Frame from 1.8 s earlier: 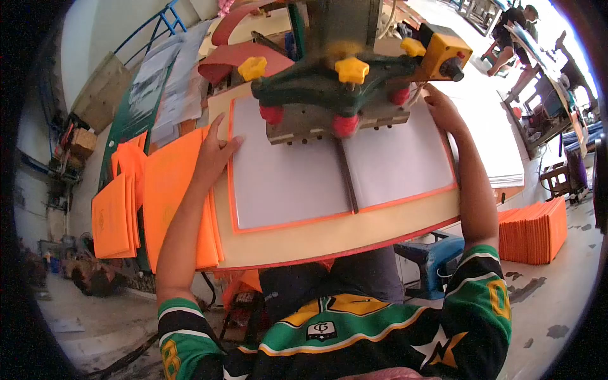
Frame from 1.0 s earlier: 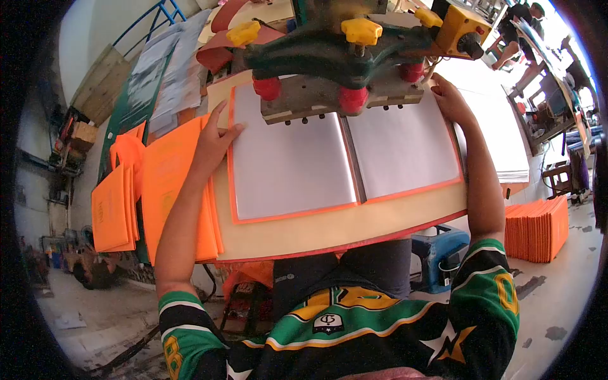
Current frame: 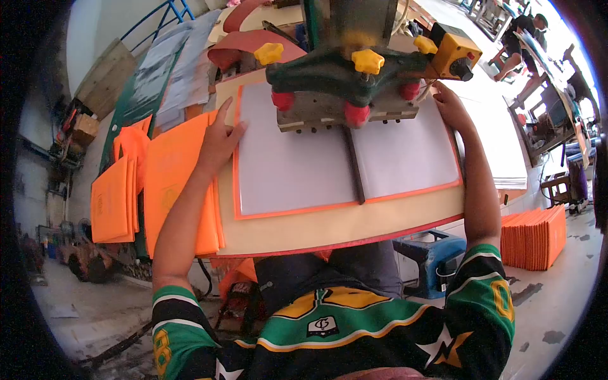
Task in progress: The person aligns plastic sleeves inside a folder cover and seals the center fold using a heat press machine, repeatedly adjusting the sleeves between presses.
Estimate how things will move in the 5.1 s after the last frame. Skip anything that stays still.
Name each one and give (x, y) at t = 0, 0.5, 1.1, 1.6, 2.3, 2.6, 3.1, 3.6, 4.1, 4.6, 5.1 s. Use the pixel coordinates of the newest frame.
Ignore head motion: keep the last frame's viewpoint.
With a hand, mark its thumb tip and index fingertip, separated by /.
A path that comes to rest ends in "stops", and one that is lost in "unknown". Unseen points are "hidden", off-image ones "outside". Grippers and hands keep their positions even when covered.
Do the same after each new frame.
left hand: (244, 123)/(230, 99) (147, 82)/(159, 81) outside (158, 370)/outside (246, 355)/(294, 333) (224, 115)/(225, 112) (249, 113)/(242, 97) (254, 111)/(254, 98) stops
right hand: (430, 98)/(429, 83) (428, 99)/(425, 85) (430, 96)/(427, 82) (433, 96)/(427, 83) (431, 97)/(429, 82) (431, 94)/(428, 79) (431, 96)/(429, 82) (435, 85)/(435, 75) (427, 93)/(426, 82) stops

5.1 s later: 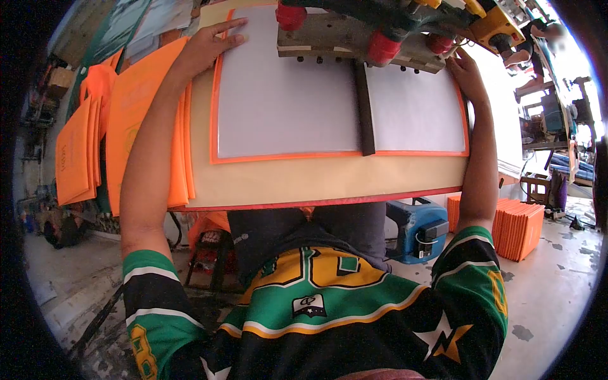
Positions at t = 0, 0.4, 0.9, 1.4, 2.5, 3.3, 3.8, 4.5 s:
left hand: (246, 38)/(248, 21) (243, 38)/(236, 19) (243, 40)/(228, 29) (237, 35)/(229, 24) (227, 32)/(224, 23) unknown

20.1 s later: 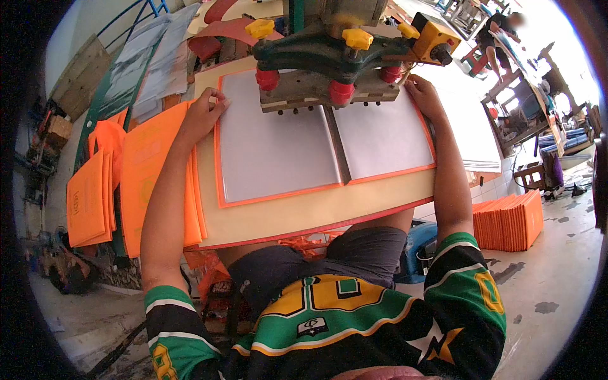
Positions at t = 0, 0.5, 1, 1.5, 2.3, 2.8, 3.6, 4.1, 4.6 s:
left hand: (228, 102)/(220, 99) (228, 101)/(220, 99) (218, 86)/(215, 86) (213, 78)/(214, 71) (205, 77)/(212, 69) (207, 80)/(218, 84) (197, 86)/(205, 66) (189, 83)/(203, 63) (211, 83)/(211, 79)
right hand: (406, 81)/(405, 77) (406, 82)/(405, 79) (411, 77)/(412, 67) (424, 71)/(417, 63) (430, 74)/(420, 60) (425, 70)/(413, 68) (456, 69)/(421, 61) (459, 71)/(424, 60) (435, 68)/(414, 69)

